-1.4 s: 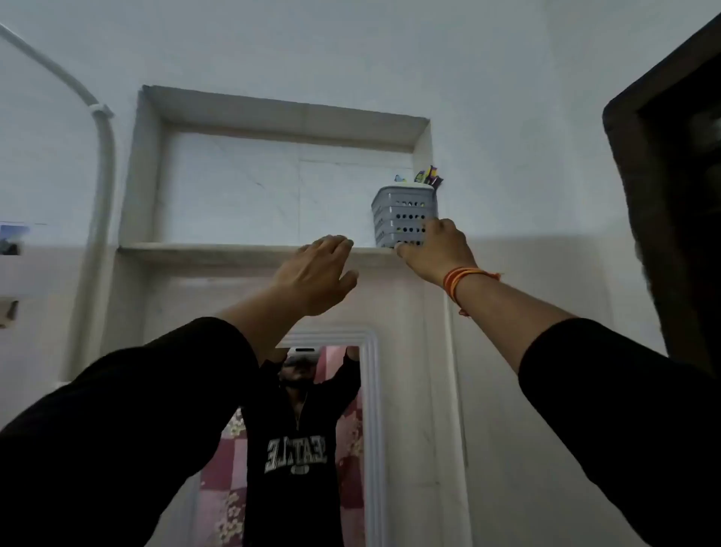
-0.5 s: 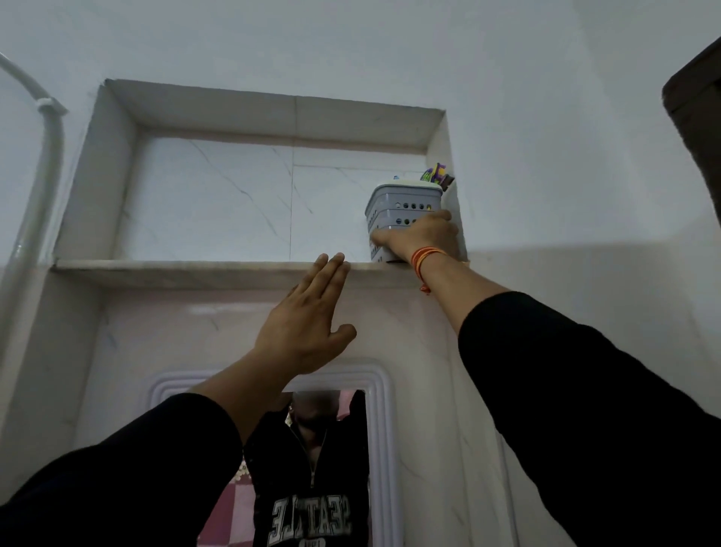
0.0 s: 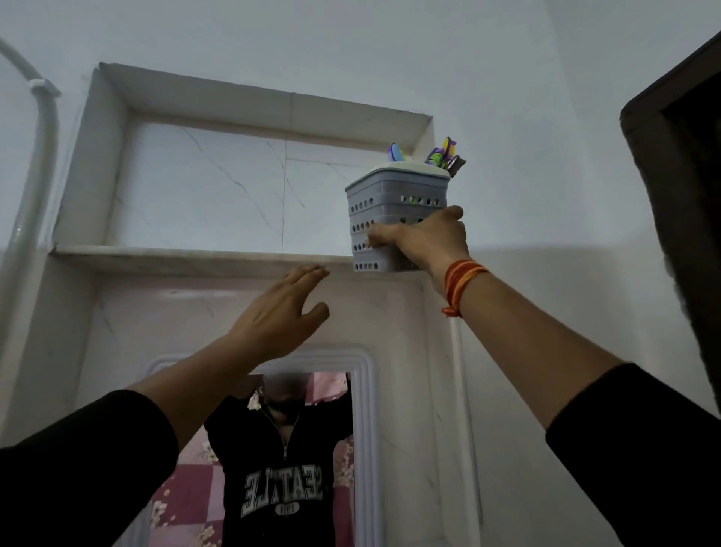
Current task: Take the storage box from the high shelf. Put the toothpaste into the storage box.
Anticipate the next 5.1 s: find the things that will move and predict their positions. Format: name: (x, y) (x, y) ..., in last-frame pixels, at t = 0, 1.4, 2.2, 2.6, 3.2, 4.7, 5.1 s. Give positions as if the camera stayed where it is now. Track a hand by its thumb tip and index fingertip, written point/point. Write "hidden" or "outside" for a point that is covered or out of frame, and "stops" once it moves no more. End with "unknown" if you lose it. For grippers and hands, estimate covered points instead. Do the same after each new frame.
grey storage box with toothbrushes: (397, 218) outside outside outside outside outside outside
left hand: (328, 301)/(328, 263) outside outside outside outside outside outside
right hand: (365, 231)/(427, 215) outside outside outside outside outside outside

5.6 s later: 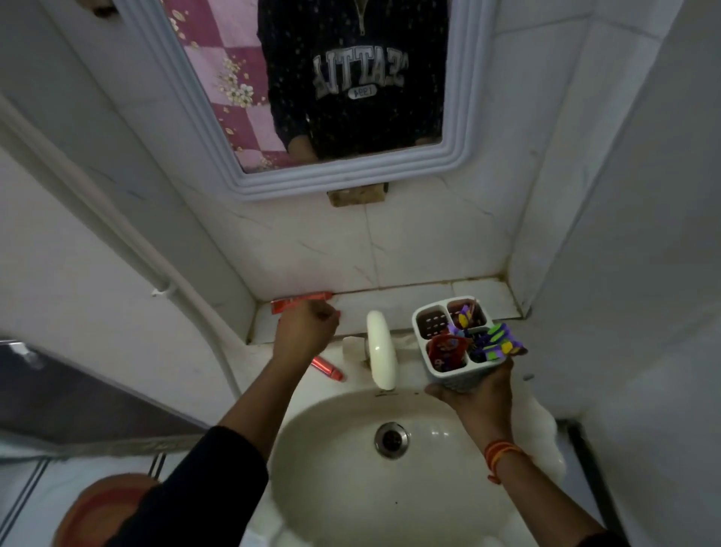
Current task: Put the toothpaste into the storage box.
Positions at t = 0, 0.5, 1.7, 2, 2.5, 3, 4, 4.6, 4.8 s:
small red toothpaste tube: (324, 368) (310, 355) hidden hidden hidden hidden hidden hidden hidden
small red toothpaste tube: (304, 321) (304, 321) (304, 321) (305, 321) (372, 285) (435, 320) (434, 323) hidden hidden
small red toothpaste tube: (300, 301) (300, 301) (300, 301) (300, 301) (300, 301) (323, 295) (368, 282) (434, 321) hidden
left hand: (334, 317)/(336, 319) (337, 357)/(296, 351) (388, 280)/(389, 278) (333, 324)/(332, 304) (378, 290)/(377, 279) (437, 295)/(428, 301) (389, 284)/(383, 277) (441, 273)/(416, 295) (456, 274)/(427, 300)

